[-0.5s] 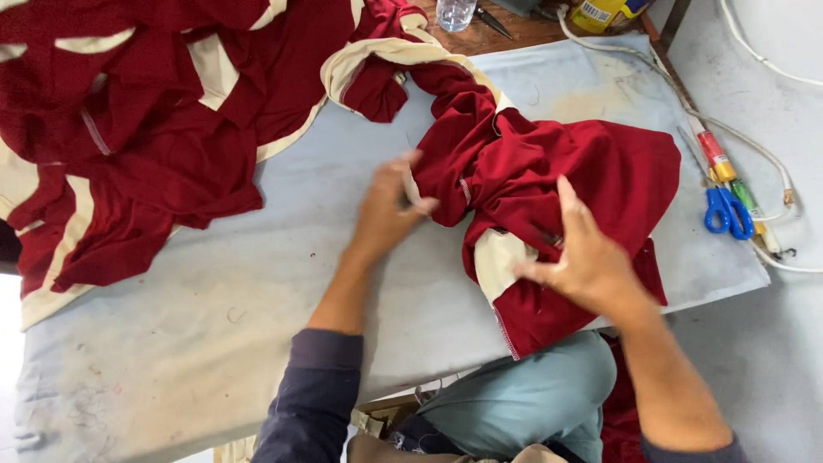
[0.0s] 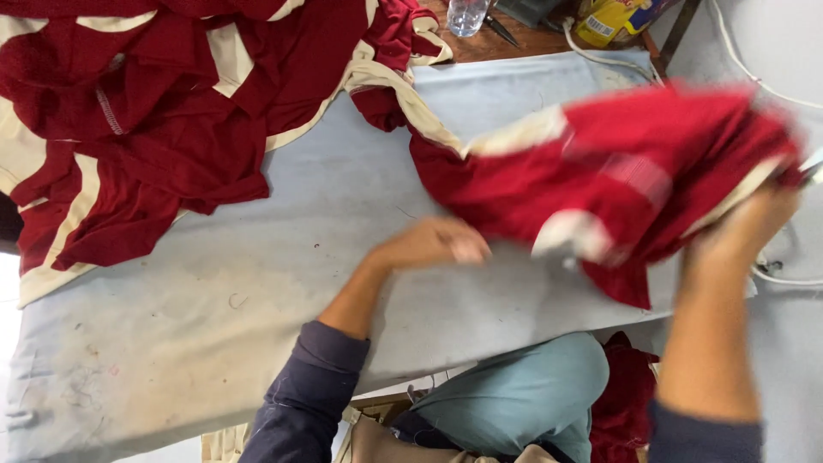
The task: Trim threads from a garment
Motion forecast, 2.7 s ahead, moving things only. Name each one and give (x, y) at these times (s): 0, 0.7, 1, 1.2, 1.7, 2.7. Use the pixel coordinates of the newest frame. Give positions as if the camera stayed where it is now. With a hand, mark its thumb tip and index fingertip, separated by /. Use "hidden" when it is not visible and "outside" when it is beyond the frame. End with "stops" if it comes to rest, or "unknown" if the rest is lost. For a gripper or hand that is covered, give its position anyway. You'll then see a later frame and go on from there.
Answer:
red and cream garment: (611, 174) (586, 136) (584, 159) (573, 173) (566, 198) (579, 183)
small thread snips: (811, 167) (707, 164) (666, 162) (624, 221) (517, 300) (498, 298)
left hand: (469, 254)/(481, 243) (393, 169)/(403, 166) (380, 163)/(389, 159) (409, 191)/(413, 187) (458, 241)/(449, 227) (482, 254)/(477, 259)
right hand: (722, 135)/(755, 129) (452, 114)/(446, 103) (627, 179)/(618, 153) (600, 222)/(593, 210) (508, 307)/(511, 297) (481, 300)/(486, 297)

